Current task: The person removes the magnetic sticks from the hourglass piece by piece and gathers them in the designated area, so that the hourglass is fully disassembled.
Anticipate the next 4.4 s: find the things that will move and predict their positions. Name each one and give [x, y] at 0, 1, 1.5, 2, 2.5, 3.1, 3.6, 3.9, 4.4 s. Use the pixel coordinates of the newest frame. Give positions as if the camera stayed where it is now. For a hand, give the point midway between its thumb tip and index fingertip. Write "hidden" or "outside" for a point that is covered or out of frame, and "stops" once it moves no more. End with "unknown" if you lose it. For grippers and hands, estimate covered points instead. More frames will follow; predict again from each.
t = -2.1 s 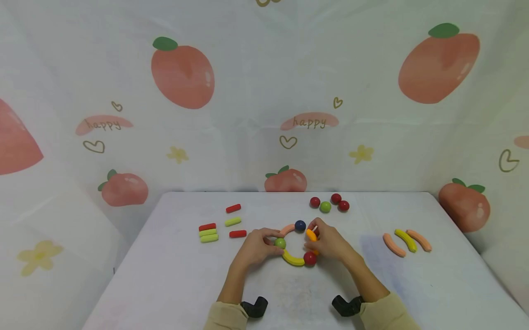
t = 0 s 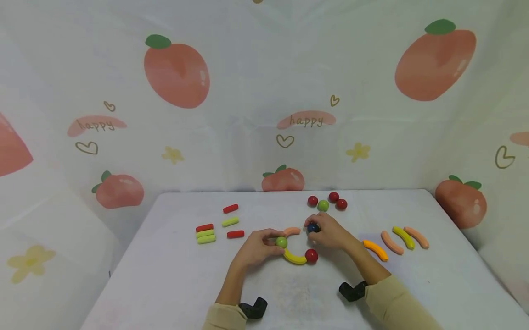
dark blue magnetic ball: [313, 228] [332, 208] stops
red magnetic ball: [312, 256] [312, 256] [311, 254] [309, 253] [312, 221] [303, 209] stops
pink curved magnetic stick: [292, 230] [292, 230] [292, 230] [292, 230] [292, 230] [292, 230] [288, 232] [290, 233] [334, 235]
right hand: [307, 232] [319, 232] [304, 259] [301, 263] [306, 224] [299, 211] [287, 236] [290, 236] [331, 238]

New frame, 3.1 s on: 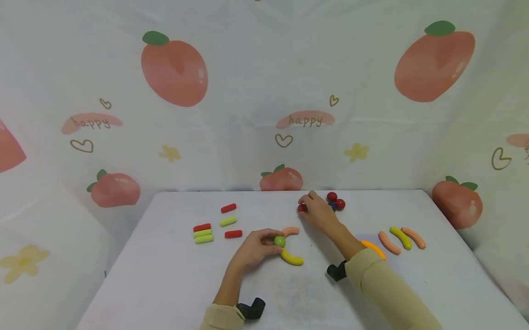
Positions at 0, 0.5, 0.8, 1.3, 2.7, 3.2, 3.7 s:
pink curved magnetic stick: [290, 230] [288, 232] [290, 233] [334, 235] [361, 254] stops
yellow curved magnetic stick: [291, 259] [291, 259] [291, 259] [291, 259] [289, 258] [324, 259] [368, 267]
green magnetic ball: [279, 242] [280, 242] [280, 242] [279, 242] [278, 242] [278, 240] [302, 220]
left hand: [281, 244] [281, 244] [281, 245] [281, 245] [280, 245] [279, 242] [301, 223]
right hand: [297, 211] [285, 236] [288, 236] [329, 238] [284, 264] [320, 265] [366, 272]

